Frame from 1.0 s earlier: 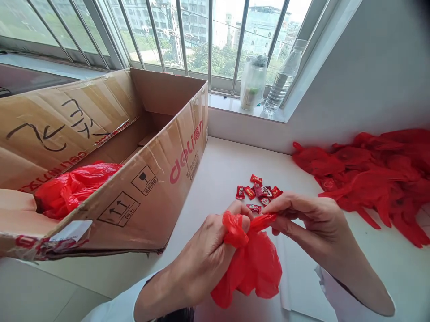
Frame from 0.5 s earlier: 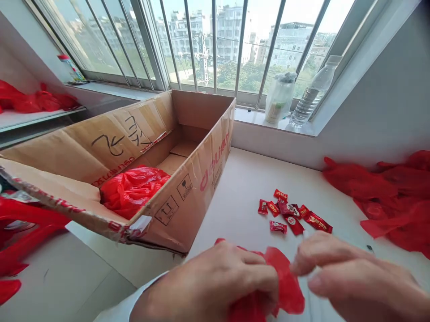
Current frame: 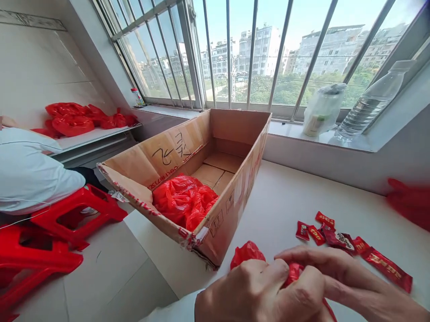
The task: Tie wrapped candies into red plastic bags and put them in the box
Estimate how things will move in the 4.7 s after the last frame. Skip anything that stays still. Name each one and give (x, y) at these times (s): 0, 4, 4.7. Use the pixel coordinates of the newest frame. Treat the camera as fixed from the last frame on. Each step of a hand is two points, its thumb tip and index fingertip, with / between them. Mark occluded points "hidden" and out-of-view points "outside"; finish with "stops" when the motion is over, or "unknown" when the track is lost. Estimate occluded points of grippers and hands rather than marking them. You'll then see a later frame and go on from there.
red plastic bag: hidden outside (299, 275)
left hand: (290, 296)/(313, 281) (269, 270)/(271, 272) (291, 274)/(296, 280)
right hand: (313, 287)/(284, 261) outside (319, 281)/(319, 290)

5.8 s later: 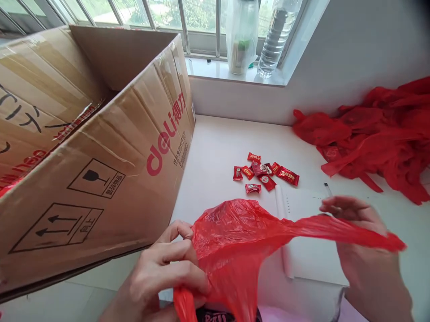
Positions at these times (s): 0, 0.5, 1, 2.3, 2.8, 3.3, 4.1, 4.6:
red plastic bag: (232, 246) (230, 264) (237, 258) (246, 238) (253, 234) (254, 231) (238, 232) (240, 238)
left hand: (196, 282)/(205, 291) (186, 287)/(219, 299) unknown
right hand: (325, 214)/(332, 201) (253, 249)/(250, 260) (270, 236)/(246, 218) (357, 181)/(344, 172) unknown

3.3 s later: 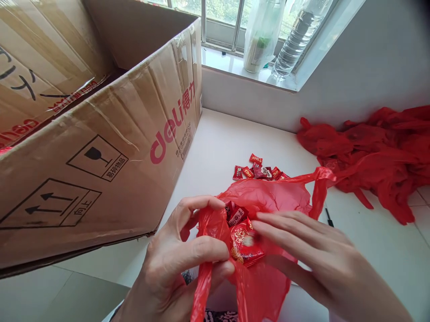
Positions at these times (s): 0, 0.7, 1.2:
red plastic bag: (255, 233) (235, 231) (236, 238)
left hand: (220, 255)/(230, 264) (202, 252)/(216, 265) (201, 254)/(214, 269)
right hand: (275, 250)/(255, 228) (249, 207)/(233, 210) (262, 220)/(240, 230)

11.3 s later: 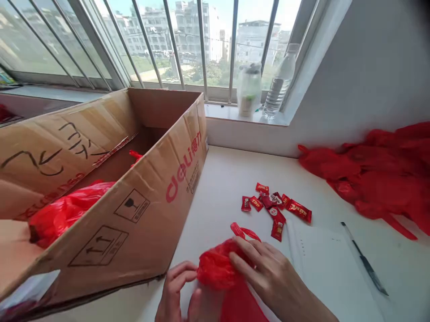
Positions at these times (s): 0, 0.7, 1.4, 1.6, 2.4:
red plastic bag: (222, 267) (223, 268) (234, 280) (240, 278) (240, 270)
left hand: (195, 279)/(200, 271) (223, 282)/(228, 281) (207, 289)/(216, 270) outside/(259, 321) (209, 264)/(203, 265)
right hand: (253, 261)/(233, 254) (245, 270)/(238, 258) (271, 260)/(260, 241) (258, 307)/(252, 278) (284, 274)/(283, 266)

